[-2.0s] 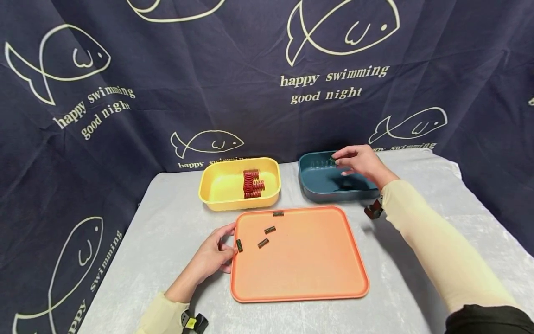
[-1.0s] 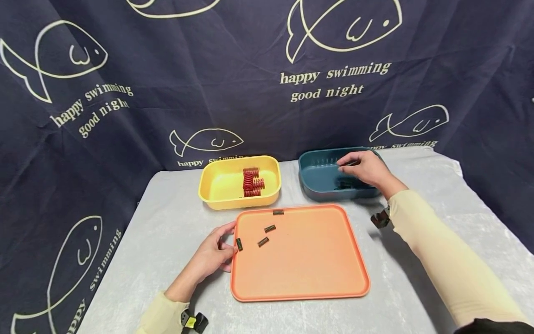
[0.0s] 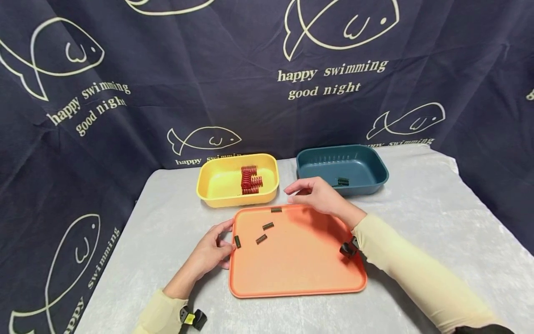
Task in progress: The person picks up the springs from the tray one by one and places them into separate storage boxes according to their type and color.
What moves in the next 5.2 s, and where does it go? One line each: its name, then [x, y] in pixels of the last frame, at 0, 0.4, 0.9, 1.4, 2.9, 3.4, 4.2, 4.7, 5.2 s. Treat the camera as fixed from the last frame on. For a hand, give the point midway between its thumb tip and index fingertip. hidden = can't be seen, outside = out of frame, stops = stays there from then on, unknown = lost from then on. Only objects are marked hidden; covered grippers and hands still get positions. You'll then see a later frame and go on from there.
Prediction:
dark green spring: [276, 210] [276, 210] [275, 211] [273, 217] [307, 171] [325, 172] [326, 185] stops
right hand: [292, 198] [284, 205] [281, 212] [280, 218] [315, 171] [330, 171] [330, 169] [296, 190] [275, 219]

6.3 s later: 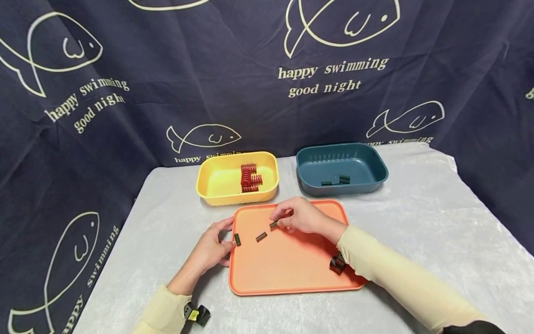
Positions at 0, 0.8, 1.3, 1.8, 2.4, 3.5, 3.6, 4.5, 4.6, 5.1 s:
dark green spring: [275, 225] [302, 179] [325, 169] [329, 176] [328, 181] stops
dark green spring: [261, 237] [261, 237] [261, 237] [261, 237] [261, 237] [261, 237] [261, 237] [261, 236] [261, 235] [275, 209]
right hand: [280, 224] [311, 179] [333, 168] [334, 176] [326, 160] [270, 220] [268, 224] [264, 236] [265, 235] [282, 208]

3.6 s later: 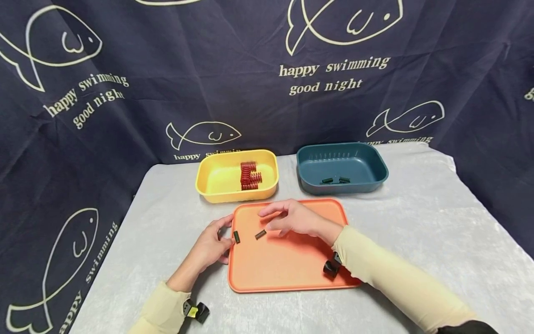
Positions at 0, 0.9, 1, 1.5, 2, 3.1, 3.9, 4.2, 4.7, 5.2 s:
dark green spring: [260, 234] [260, 234] [261, 233] [275, 207] [303, 170] [330, 169] stops
right hand: [268, 222] [264, 235] [264, 233] [282, 206] [310, 171] [335, 163] [293, 183] [275, 197] [250, 222] [240, 237]

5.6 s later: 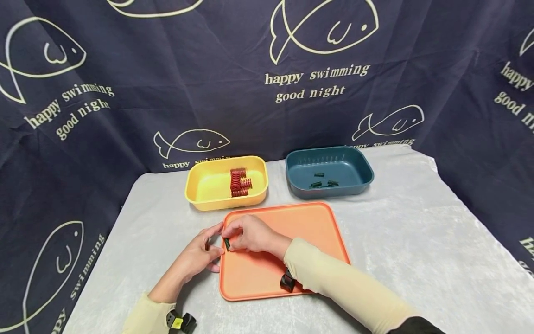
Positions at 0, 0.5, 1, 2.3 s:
dark green spring: [227, 244] [227, 242] [246, 225] [328, 171]
right hand: [231, 245] [229, 246] [249, 227] [331, 165]

